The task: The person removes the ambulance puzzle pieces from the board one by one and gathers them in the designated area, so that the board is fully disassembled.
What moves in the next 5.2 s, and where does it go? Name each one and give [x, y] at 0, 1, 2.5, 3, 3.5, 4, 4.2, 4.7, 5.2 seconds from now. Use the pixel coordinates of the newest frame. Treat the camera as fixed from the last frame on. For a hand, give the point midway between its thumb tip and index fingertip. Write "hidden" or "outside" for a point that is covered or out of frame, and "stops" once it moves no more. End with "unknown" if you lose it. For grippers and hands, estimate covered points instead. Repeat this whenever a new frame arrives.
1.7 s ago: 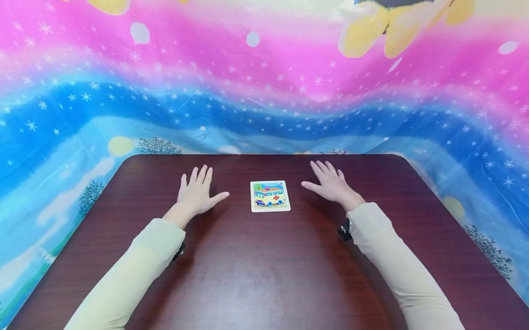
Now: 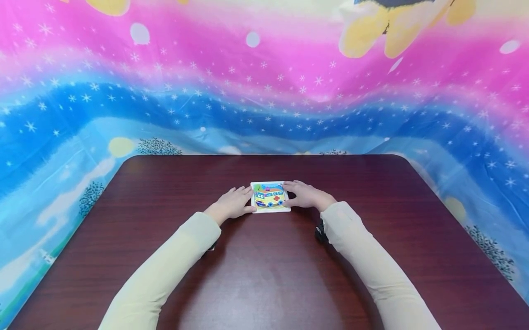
square ambulance puzzle board: [270, 197] [271, 209] [272, 226] stops
green corner puzzle piece: [259, 188] [259, 199] [260, 215] [259, 215] [259, 215] [260, 215] [261, 215] [263, 213] [270, 205]
blue and pink puzzle piece: [269, 188] [270, 199] [272, 215] stops
blue and orange corner puzzle piece: [279, 188] [281, 199] [282, 214] hidden hidden hidden hidden hidden [283, 214]
ambulance windshield puzzle piece: [260, 196] [260, 209] [261, 225] stops
left hand: [258, 200] [257, 214] [259, 234] [260, 235] unknown
right hand: [285, 194] [287, 208] [289, 225] [270, 218] [263, 218] [264, 216] [264, 214] [264, 211] [276, 203]

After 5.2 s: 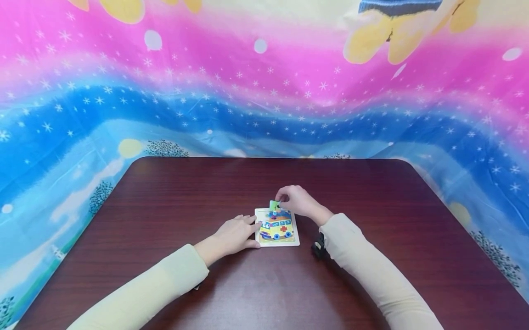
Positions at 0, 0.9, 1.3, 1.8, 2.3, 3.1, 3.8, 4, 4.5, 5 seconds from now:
green corner puzzle piece: [274, 206] [306, 208] stops
right hand: [280, 205] [312, 206] [312, 208] [312, 208] [304, 202] [282, 209] [275, 219] stops

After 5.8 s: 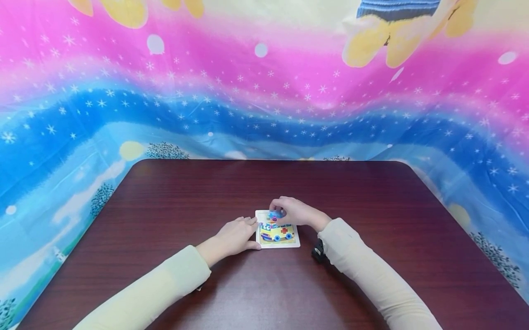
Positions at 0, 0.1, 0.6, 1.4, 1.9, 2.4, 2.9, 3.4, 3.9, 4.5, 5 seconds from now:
blue and pink puzzle piece: [275, 215] [275, 215] [277, 215] [303, 205] [319, 208] [321, 211] [321, 211] [321, 211] hidden hidden hidden
right hand: [276, 219] [275, 219] [279, 218] [307, 207] [323, 209] [326, 212] [325, 212] [325, 212] [316, 209] [299, 212] [290, 218]

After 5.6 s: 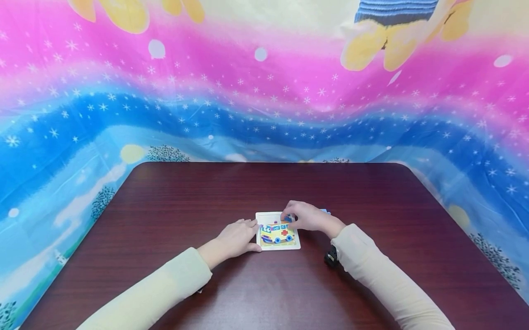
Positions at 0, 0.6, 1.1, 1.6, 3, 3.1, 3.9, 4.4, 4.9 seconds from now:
blue and orange corner puzzle piece: [288, 219] [288, 219] [288, 219] [288, 217] [295, 211] [299, 210] [332, 207] [337, 212] [337, 214]
right hand: [287, 226] [286, 227] [287, 227] [286, 222] [299, 212] [303, 210] [337, 208] [342, 212] [342, 214]

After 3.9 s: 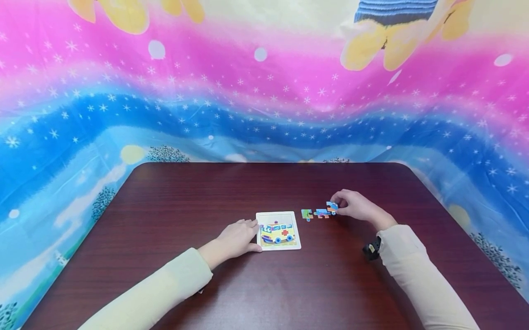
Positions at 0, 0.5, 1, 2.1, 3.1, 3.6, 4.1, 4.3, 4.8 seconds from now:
right hand: [337, 208] [343, 212] [342, 213] [339, 208] [295, 211] [275, 224] [270, 231] stops

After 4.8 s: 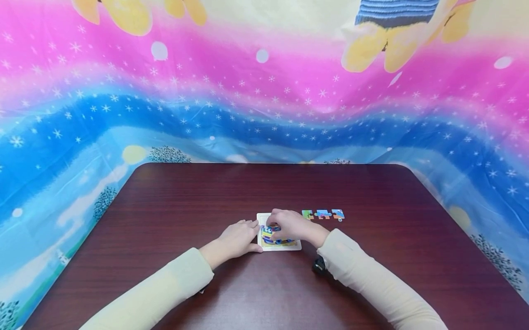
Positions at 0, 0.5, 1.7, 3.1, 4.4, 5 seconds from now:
ambulance windshield puzzle piece: [268, 230] [269, 229] [281, 224] [313, 229] [313, 230] hidden
right hand: [271, 235] [272, 233] [286, 225] [317, 232] [307, 227] [285, 230]

